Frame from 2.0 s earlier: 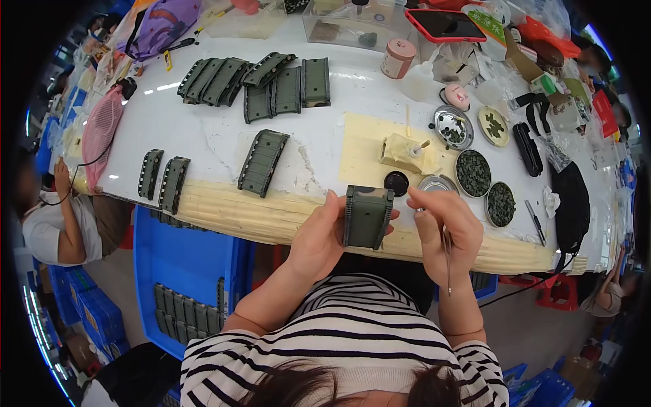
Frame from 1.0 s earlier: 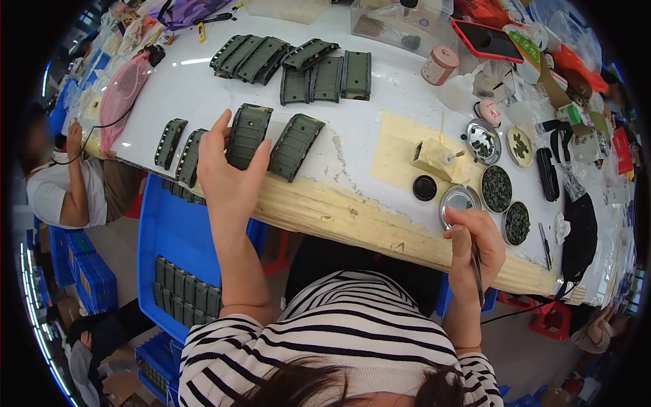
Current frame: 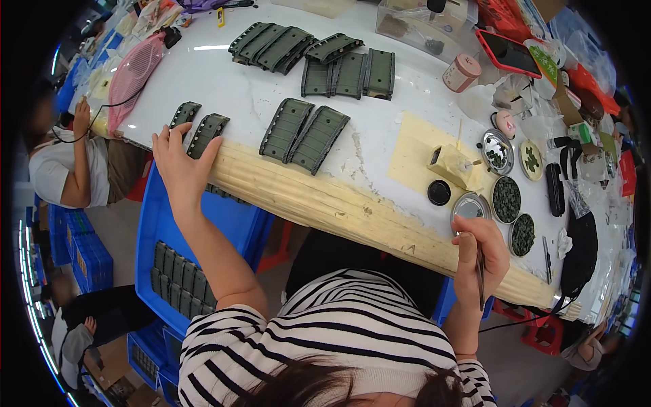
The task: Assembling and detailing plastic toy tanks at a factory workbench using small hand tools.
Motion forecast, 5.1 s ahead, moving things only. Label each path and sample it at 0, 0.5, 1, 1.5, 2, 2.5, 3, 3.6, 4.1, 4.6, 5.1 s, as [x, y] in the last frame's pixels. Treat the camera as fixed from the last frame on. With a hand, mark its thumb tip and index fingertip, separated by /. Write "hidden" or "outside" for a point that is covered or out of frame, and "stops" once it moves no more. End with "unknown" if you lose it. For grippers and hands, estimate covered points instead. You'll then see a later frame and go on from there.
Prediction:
green toy tank hull: [286, 129] [286, 129] [286, 129] [286, 129] [286, 129] [286, 129] [286, 129] [286, 129] [296, 120] [222, 121] [214, 118]
green toy tank hull: [319, 138] [319, 138] [319, 138] [319, 138] [319, 138] [319, 138] [319, 138] [319, 138] [323, 134] [242, 123] [231, 122]
green toy tank hull: [184, 118] [185, 119] [159, 218] [192, 227] [203, 238] [193, 221] [159, 114] [174, 113] stops
green toy tank hull: [206, 135] [200, 128] [173, 221] [204, 237] [214, 248] [205, 227] [172, 119] [185, 121] stops
metal tweezers: [480, 273] [479, 272] [477, 279] [475, 281] [473, 278] [473, 279] [472, 280] [468, 274] [469, 274] [466, 271] [463, 269]
left hand: [213, 140]/[188, 125] [206, 135]/[189, 117] [179, 228]/[164, 216] [210, 244]/[183, 210] [217, 263]/[199, 222] [208, 235]/[181, 203] [172, 127]/[148, 87] [206, 108]/[182, 87] [329, 153]/[296, 94] [248, 134]/[201, 85] [236, 128]/[210, 93]
right hand: [460, 230]/[459, 218] [459, 231]/[458, 221] [449, 236]/[448, 226] [447, 237]/[446, 227] [442, 235]/[442, 224] [443, 237]/[443, 227] [446, 242]/[448, 233] [442, 238]/[443, 228] [445, 240]/[446, 230] [443, 237]/[442, 227] [441, 237]/[439, 228]

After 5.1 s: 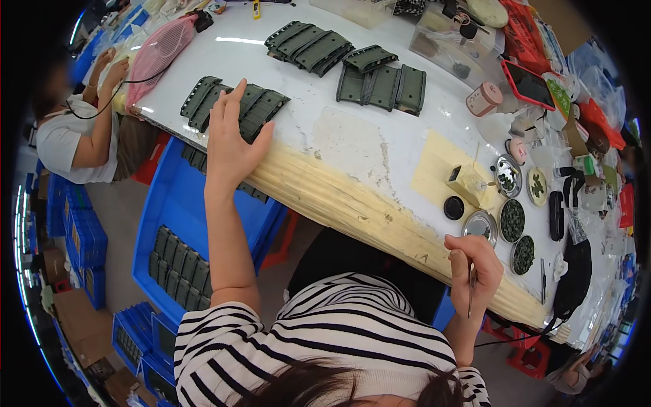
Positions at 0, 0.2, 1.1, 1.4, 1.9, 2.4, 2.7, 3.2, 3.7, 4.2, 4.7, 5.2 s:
green toy tank hull: [369, 58] [369, 58] [435, 209] [449, 229] [423, 227] [393, 210] [402, 213] [414, 223] [429, 233] [440, 249] stops
metal tweezers: [471, 280] [471, 280] [471, 257] [484, 277] [476, 283] [513, 276] [502, 255] [499, 249] [511, 271] [496, 275] [500, 262] [496, 265]
left hand: [266, 121]/[245, 81] [318, 73]/[305, 48] [426, 234]/[422, 209] [431, 251]/[435, 191] [420, 231]/[430, 192] [412, 204]/[424, 197] [426, 219]/[424, 190] [427, 223]/[432, 200] [435, 219]/[437, 235] [440, 220]/[442, 245] [437, 218]/[439, 249] [433, 220]/[435, 249]
right hand: [452, 249]/[452, 240] [452, 248]/[452, 239] [434, 232]/[448, 205] [446, 249]/[457, 229] [436, 263]/[445, 245] [520, 257]/[491, 256] [487, 242]/[481, 238] [482, 235]/[478, 236] [485, 259]/[489, 245] [465, 265]/[466, 245] [490, 255]/[463, 244] [474, 253]/[461, 244]

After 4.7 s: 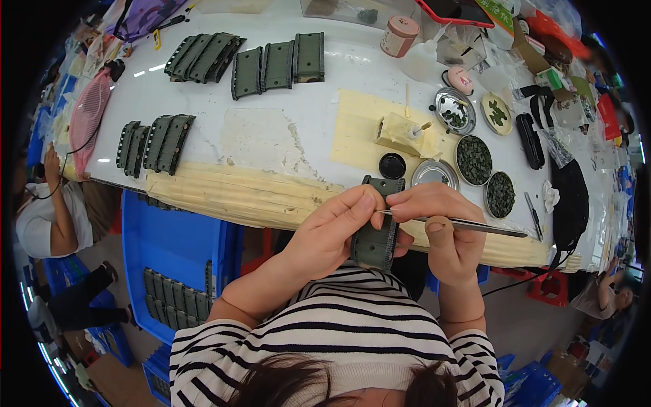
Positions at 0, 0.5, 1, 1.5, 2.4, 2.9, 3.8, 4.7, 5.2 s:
green toy tank hull: [377, 224] [375, 222] [323, 181] [320, 183] [326, 189] [326, 189] [329, 189] [336, 197] [337, 195]
metal tweezers: [453, 223] [450, 227] [451, 187] [443, 185] [440, 225] [439, 226] [437, 234] [434, 265] [431, 264]
left hand: [362, 188]/[378, 222] [361, 191]/[374, 222] [328, 179]/[326, 136] [315, 179]/[311, 144] [319, 177]/[319, 152] [321, 178]/[319, 153] [323, 179]/[326, 152] [325, 186]/[334, 155] [324, 181]/[340, 153]
right hand: [432, 219]/[402, 211] [415, 219]/[398, 211] [424, 171]/[413, 170] [411, 170]/[408, 166] [406, 217]/[391, 203] [403, 216]/[389, 205] [396, 220]/[388, 206] [386, 262]/[390, 232] [385, 261]/[390, 232]

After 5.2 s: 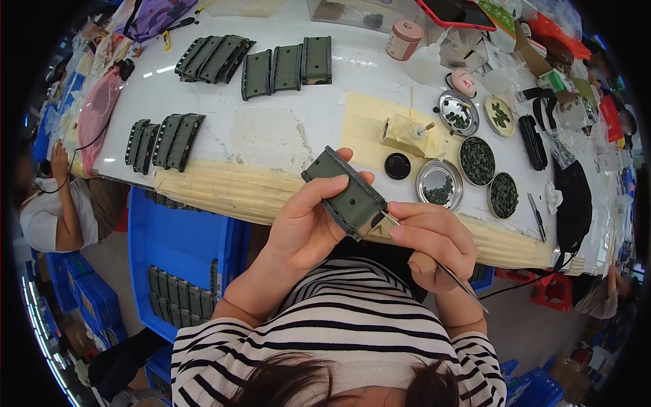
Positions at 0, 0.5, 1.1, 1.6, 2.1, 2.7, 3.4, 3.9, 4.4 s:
green toy tank hull: [344, 193] [348, 192] [347, 189] [346, 189] [344, 189] [334, 187] [357, 194] [366, 202] [389, 225]
metal tweezers: [435, 259] [439, 262] [439, 259] [438, 258] [437, 257] [477, 204] [469, 205] [463, 203] [453, 209]
left hand: [331, 179]/[347, 153] [335, 177]/[352, 151] [334, 176]/[351, 150] [336, 175]/[346, 150] [332, 175]/[348, 150] [325, 181]/[330, 151] [354, 183]/[356, 153] [355, 179]/[366, 187] [373, 187]/[383, 212]
right hand: [391, 256]/[396, 227] [388, 263]/[397, 226] [391, 254]/[396, 224] [390, 256]/[394, 224] [387, 257]/[393, 223] [458, 190]/[452, 186] [444, 192]/[439, 190] [438, 192]/[438, 189] [425, 206]/[403, 204]

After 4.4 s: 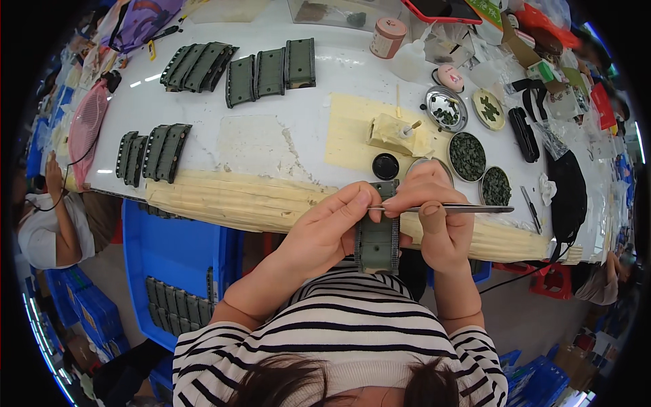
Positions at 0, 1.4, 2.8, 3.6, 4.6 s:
green toy tank hull: [378, 227] [365, 213] [308, 175] [319, 174] [328, 176]
metal tweezers: [442, 209] [424, 231] [437, 185] [421, 229] [413, 258]
left hand: [360, 190]/[372, 214] [343, 185]/[360, 203] [312, 176]/[295, 132] [308, 168]/[306, 138] [313, 170]/[309, 137]
right hand: [413, 207]/[391, 205] [378, 227]/[375, 203] [407, 170]/[402, 168] [380, 221]/[367, 207] [363, 257]/[363, 221]

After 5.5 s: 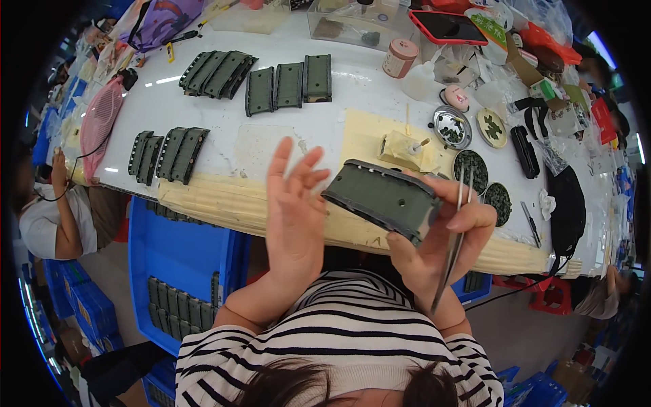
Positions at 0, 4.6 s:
green toy tank hull: [382, 200] [429, 195]
metal tweezers: [455, 236] [476, 243]
left hand: [262, 197]/[294, 143] outside
right hand: [369, 237]/[447, 217] [410, 225]/[471, 224]

